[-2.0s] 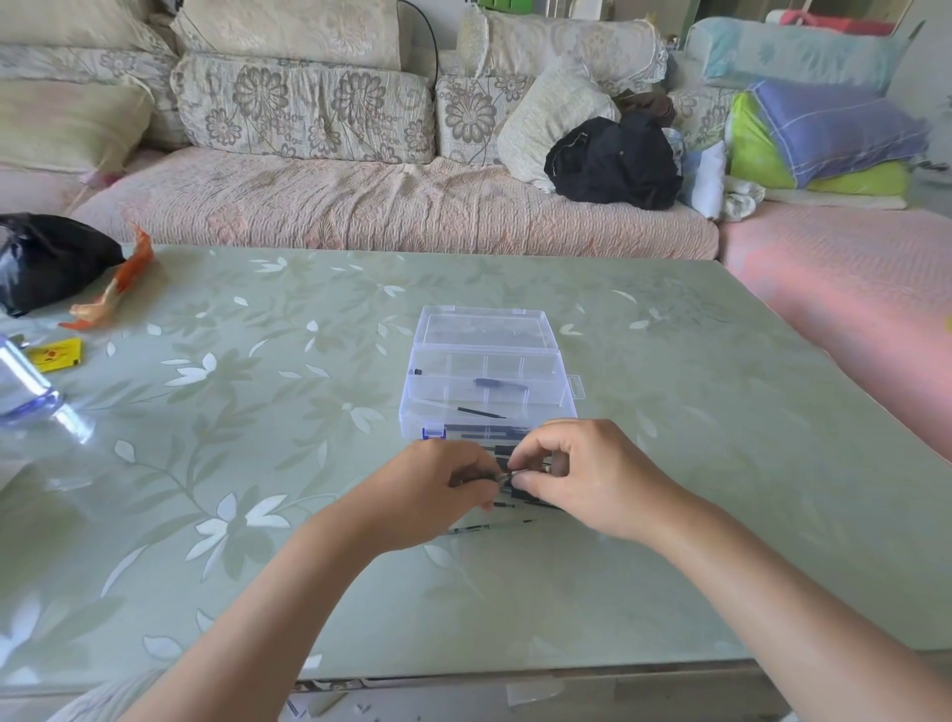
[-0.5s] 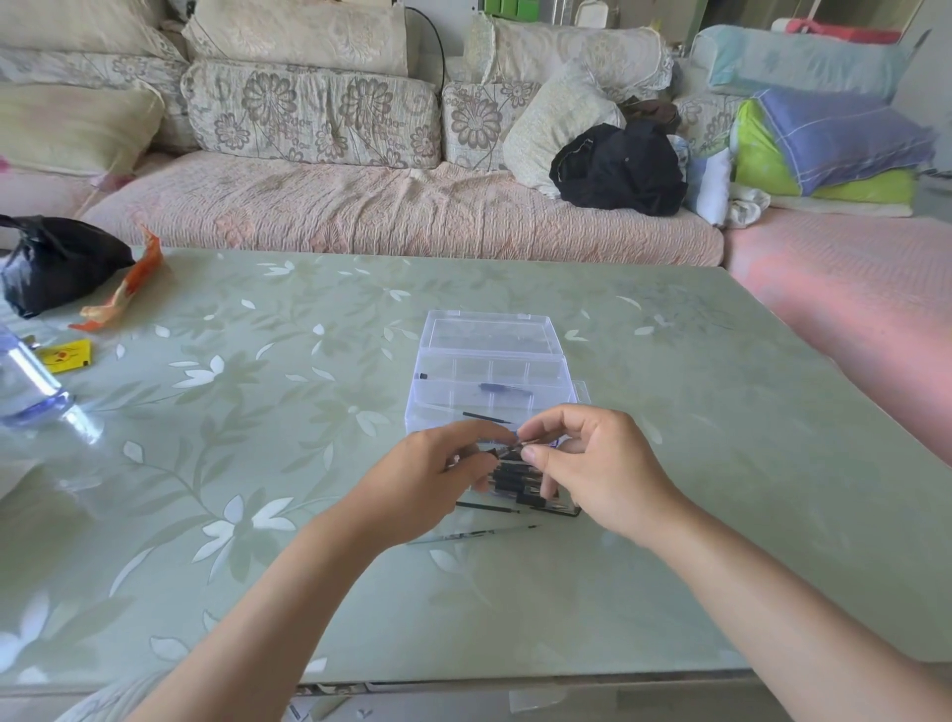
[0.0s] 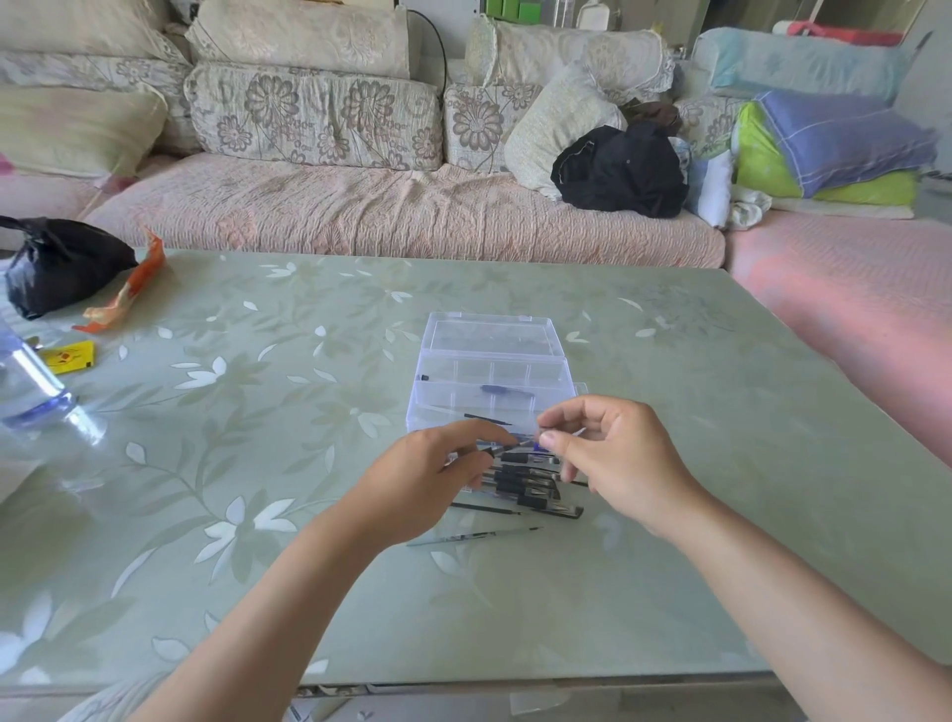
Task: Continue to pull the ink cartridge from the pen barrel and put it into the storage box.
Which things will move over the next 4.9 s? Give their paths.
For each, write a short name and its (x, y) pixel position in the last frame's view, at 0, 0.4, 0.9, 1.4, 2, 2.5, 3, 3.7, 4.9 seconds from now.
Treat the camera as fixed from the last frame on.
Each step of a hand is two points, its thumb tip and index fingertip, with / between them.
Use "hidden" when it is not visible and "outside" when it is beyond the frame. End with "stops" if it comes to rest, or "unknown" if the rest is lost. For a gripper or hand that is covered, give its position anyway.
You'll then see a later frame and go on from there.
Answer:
clear pen with black grip: (473, 453) (482, 454) (479, 457) (483, 468) (488, 472) (507, 469) (504, 471) (501, 481) (486, 461)
left hand: (484, 451)/(514, 445) (486, 457)/(519, 451) (489, 460)/(517, 455) (498, 470)/(504, 483) (508, 480)/(512, 486) (524, 483)/(533, 477) (515, 473)/(525, 478) (509, 485)/(520, 477) (486, 463)/(500, 458)
right hand: (546, 435)/(544, 428) (533, 451)/(531, 443) (523, 456)/(524, 450) (515, 468)/(518, 468) (523, 478)/(539, 491) (541, 479)/(561, 510) (612, 472)/(602, 456) (586, 479)/(577, 473) (525, 463)/(513, 472)

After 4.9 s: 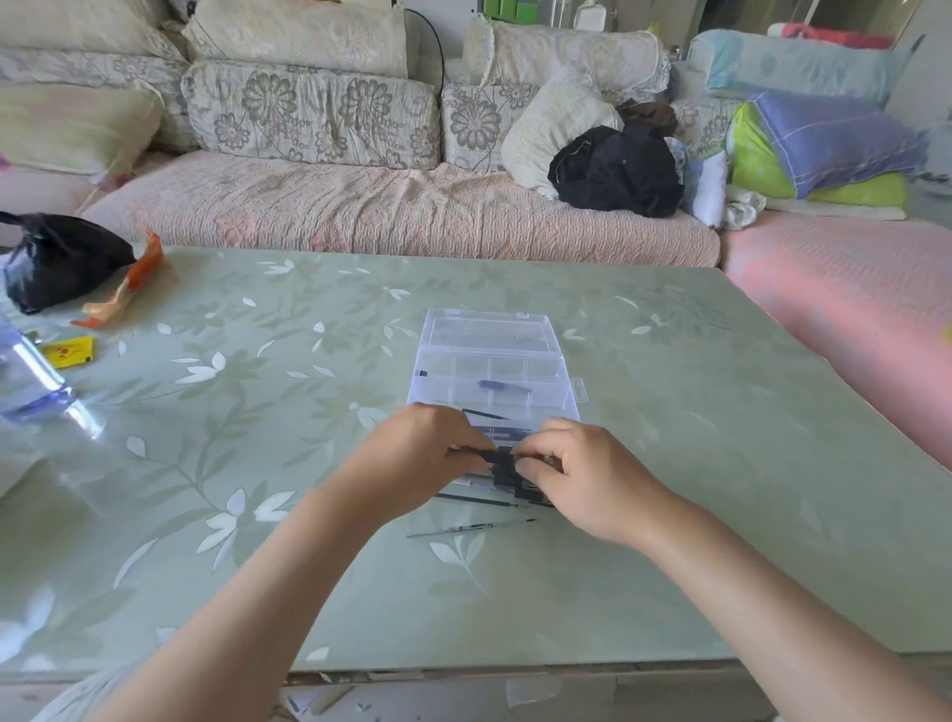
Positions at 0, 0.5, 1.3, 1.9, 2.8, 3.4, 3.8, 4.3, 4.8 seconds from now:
clear pen with black grip: (483, 454) (491, 360) (472, 374) stops
clear pen with black grip: (515, 495) (515, 495) (515, 495) (519, 492) (491, 462) (484, 452) (483, 454) (462, 455) (480, 470)
clear pen cap with black clip: (558, 503) (558, 503) (558, 503) hidden hidden hidden hidden (593, 476) hidden
left hand: (484, 455)/(498, 450) (429, 403)/(433, 372) (434, 412)/(429, 399) (488, 472)/(496, 474) (488, 456)/(487, 456) (483, 446)/(487, 444) (484, 450)/(487, 449) (474, 451)/(477, 445) (494, 469)/(495, 461)
right hand: (522, 456)/(510, 465) (532, 363)/(521, 357) (510, 362)/(498, 360) (543, 490)/(534, 487) (529, 455)/(516, 451) (510, 448)/(529, 460) (504, 457)/(505, 446) (591, 476)/(574, 467) (543, 473)/(531, 445)

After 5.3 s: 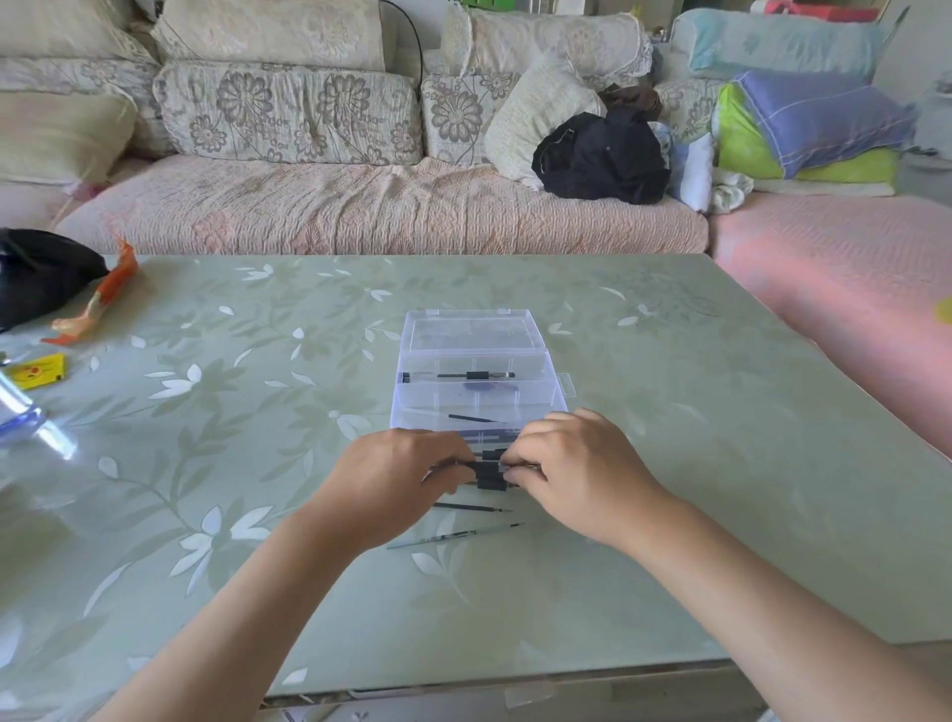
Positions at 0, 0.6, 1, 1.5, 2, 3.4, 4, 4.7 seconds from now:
clear pen with black grip: (461, 466) (460, 469) (457, 465) (455, 465) (453, 470) (420, 468) (434, 486) (393, 434)
used ink cartridge: hidden hidden hidden hidden hidden (495, 453) (464, 508) (464, 508)
left hand: (464, 463)/(468, 465) (474, 473)/(472, 468) (465, 459)/(465, 468) (466, 459)/(463, 466) (474, 469)/(469, 469) (443, 464)/(443, 464) (453, 490)/(459, 480) (419, 433)/(410, 429)
right hand: (506, 467)/(502, 471) (496, 472)/(491, 457) (496, 466)/(495, 468) (491, 464)/(495, 470) (494, 473)/(502, 468) (545, 447)/(545, 450) (560, 460)/(551, 450) (471, 403)/(468, 403)

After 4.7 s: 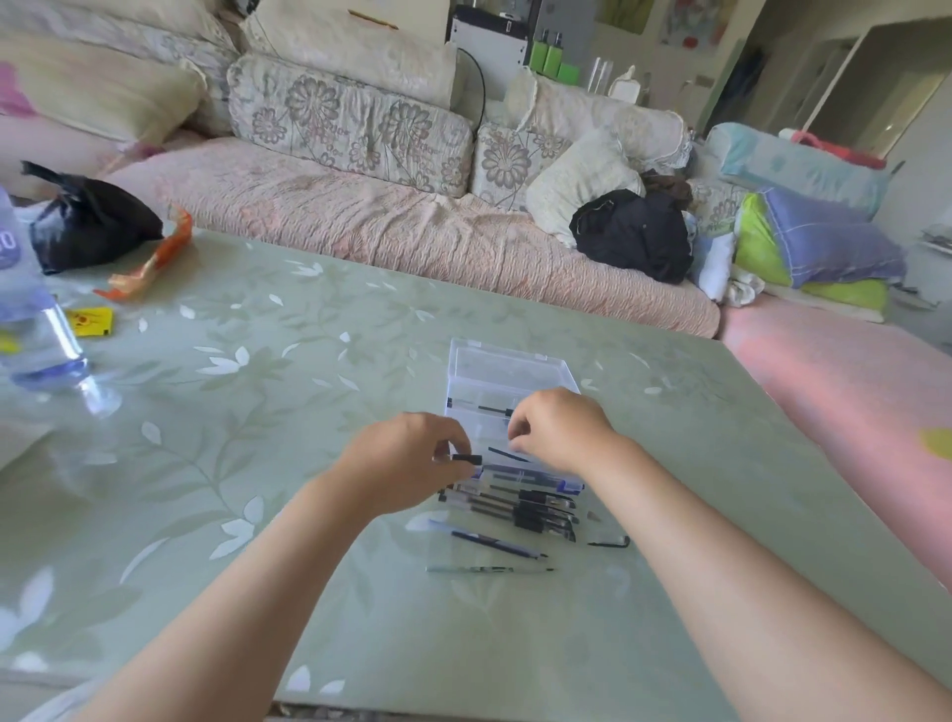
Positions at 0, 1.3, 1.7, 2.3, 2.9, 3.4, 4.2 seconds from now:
clear pen with black grip: (445, 457) (469, 458) (485, 467) (497, 495) (503, 491) (508, 502) (509, 502)
thin black ink cartridge: (503, 453) (557, 474) (555, 472) hidden hidden hidden hidden
left hand: (478, 462)/(466, 456) (476, 456)/(501, 455) (483, 463)/(517, 467) (508, 496)/(538, 497) (507, 492)/(543, 474) (517, 504)/(552, 504) (516, 502)/(542, 502)
right hand: (518, 441)/(514, 441) (584, 478)/(565, 474) (594, 476)/(572, 476) (559, 505)/(553, 485) (603, 489)/(587, 470) (599, 509)/(592, 514) (560, 506)/(561, 502)

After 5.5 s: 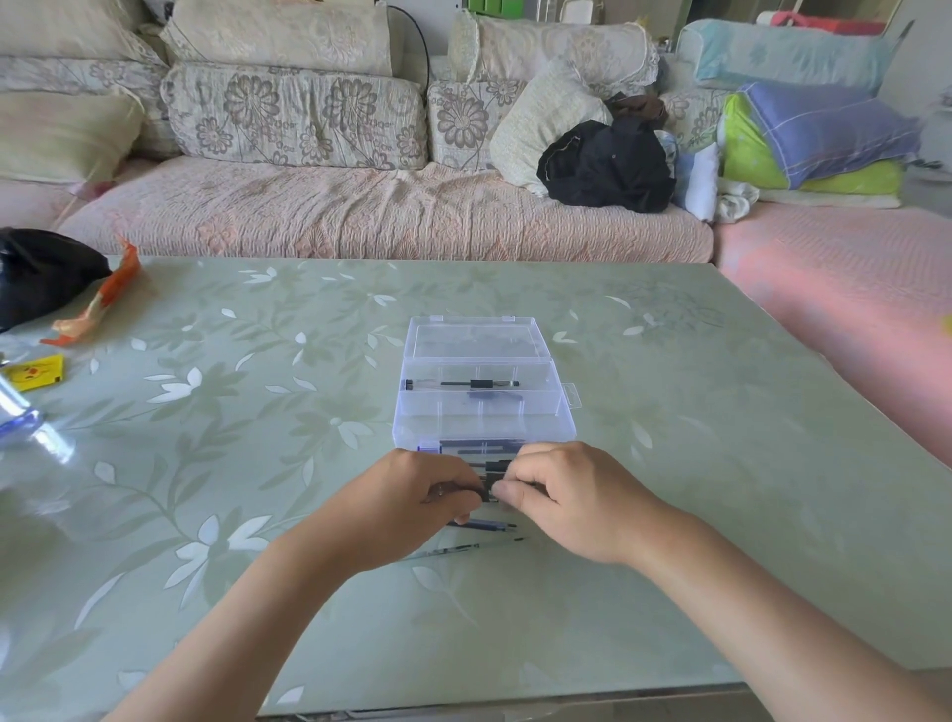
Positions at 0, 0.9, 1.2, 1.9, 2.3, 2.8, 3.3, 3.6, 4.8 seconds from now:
clear pen with black grip: (455, 490) (460, 486) (461, 486) (456, 476) (465, 490) (462, 484) (475, 491) (476, 486) (459, 382)
clear pen cap with black clip: (581, 502) (581, 502) (581, 502) (581, 502) (566, 484) (550, 486) (533, 490) (531, 488) (501, 374)
left hand: (472, 494)/(485, 505) (478, 494)/(486, 496) (475, 494)/(486, 497) (475, 478)/(486, 481) (480, 490)/(490, 486) (478, 483)/(490, 481) (483, 488)/(499, 490) (474, 483)/(467, 506) (424, 427)/(435, 425)
right hand: (494, 484)/(512, 504) (500, 493)/(514, 492) (499, 487)/(508, 495) (585, 490)/(568, 475) (549, 494)/(552, 481) (532, 494)/(536, 484) (515, 497)/(513, 487) (506, 488)/(505, 496) (492, 374)/(484, 369)

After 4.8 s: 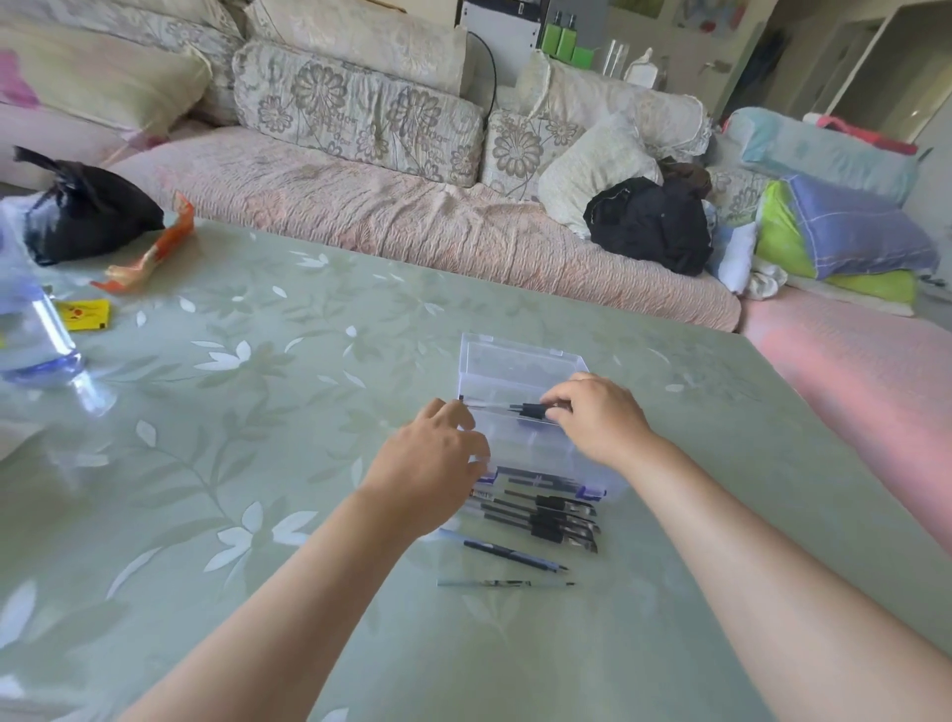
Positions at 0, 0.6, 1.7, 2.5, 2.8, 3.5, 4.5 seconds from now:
clear pen with black grip: (535, 529) (535, 529) (538, 518) (537, 530) (540, 533) (512, 520) (532, 530)
clear pen cap with black clip: (559, 408) hidden (583, 427) stops
left hand: (489, 450)/(495, 448) (499, 453)/(503, 430) (530, 509)/(534, 506) (553, 532)/(541, 536) (548, 537)/(541, 543) (520, 527)/(526, 515) (535, 529)/(515, 548)
right hand: (550, 407)/(540, 400) (565, 434)/(552, 435) (590, 522)/(572, 517) (569, 535)/(569, 547) (569, 538)/(558, 542) (624, 561)/(597, 534) (572, 546)/(568, 535)

